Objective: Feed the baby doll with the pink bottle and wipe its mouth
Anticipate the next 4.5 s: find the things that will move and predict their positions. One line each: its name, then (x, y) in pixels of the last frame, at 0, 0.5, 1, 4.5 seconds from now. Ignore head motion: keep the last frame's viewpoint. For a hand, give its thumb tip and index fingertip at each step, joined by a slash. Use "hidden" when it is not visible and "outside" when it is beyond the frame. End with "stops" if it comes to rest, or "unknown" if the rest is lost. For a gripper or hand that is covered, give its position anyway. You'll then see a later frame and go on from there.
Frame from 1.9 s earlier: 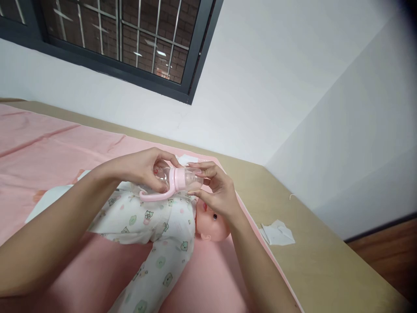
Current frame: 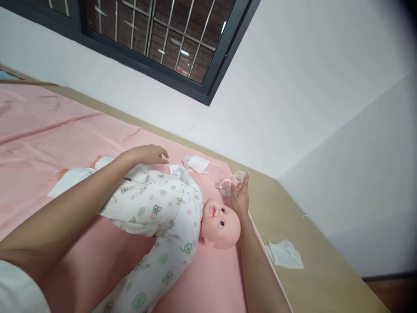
left hand: (168, 162)/(168, 159) (158, 160)/(161, 159) (155, 165)/(162, 162) (89, 242)/(96, 238)

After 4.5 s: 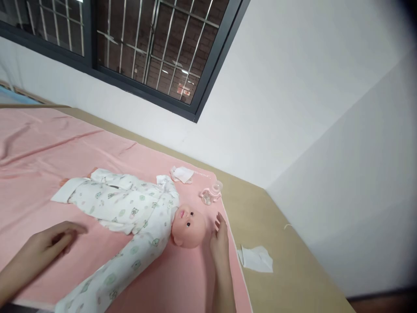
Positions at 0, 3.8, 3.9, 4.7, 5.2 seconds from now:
right hand: (214, 229)/(218, 213) (87, 264)/(94, 241) (94, 256)/(99, 235) (221, 187)/(225, 182) (215, 183)/(222, 179)

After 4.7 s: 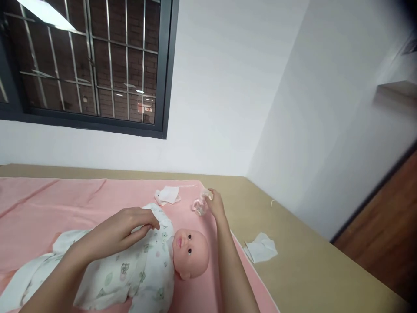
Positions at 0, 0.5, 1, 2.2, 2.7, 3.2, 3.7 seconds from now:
pink baby bottle: (201, 205) (198, 202) (159, 207) (152, 210) (130, 193) (118, 207) (116, 209)
clear bottle cap: (207, 196) (205, 193) (170, 196) (166, 200) (198, 191) (196, 207) (197, 208)
left hand: (147, 226)/(156, 234) (151, 216)/(160, 217) (155, 216)/(162, 196) (149, 219)/(162, 199) (131, 200)/(134, 186) (118, 212)/(118, 200) (116, 211)/(116, 202)
right hand: (208, 195)/(209, 189) (201, 194)/(206, 187) (166, 207)/(169, 189) (163, 205)/(165, 191) (193, 195)/(196, 185) (194, 208)/(198, 201) (199, 204)/(201, 201)

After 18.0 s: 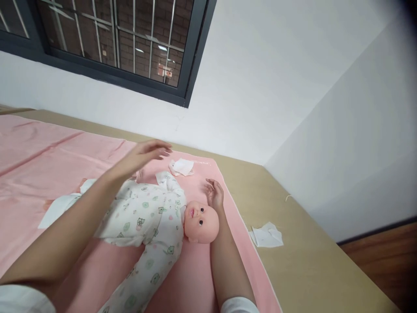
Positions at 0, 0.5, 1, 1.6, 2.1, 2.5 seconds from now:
pink baby bottle: (135, 175) (135, 175) (133, 167) (132, 164) (124, 159) (124, 159)
left hand: (175, 157)/(180, 155) (127, 160)/(132, 147) (132, 172)/(135, 159) (127, 169)/(131, 155) (123, 159)/(127, 147) (138, 149)/(143, 141)
right hand: (214, 181)/(209, 179) (213, 184)/(213, 181) (207, 186)/(213, 178) (196, 172)/(196, 167) (195, 165)/(194, 160) (192, 171)/(189, 162)

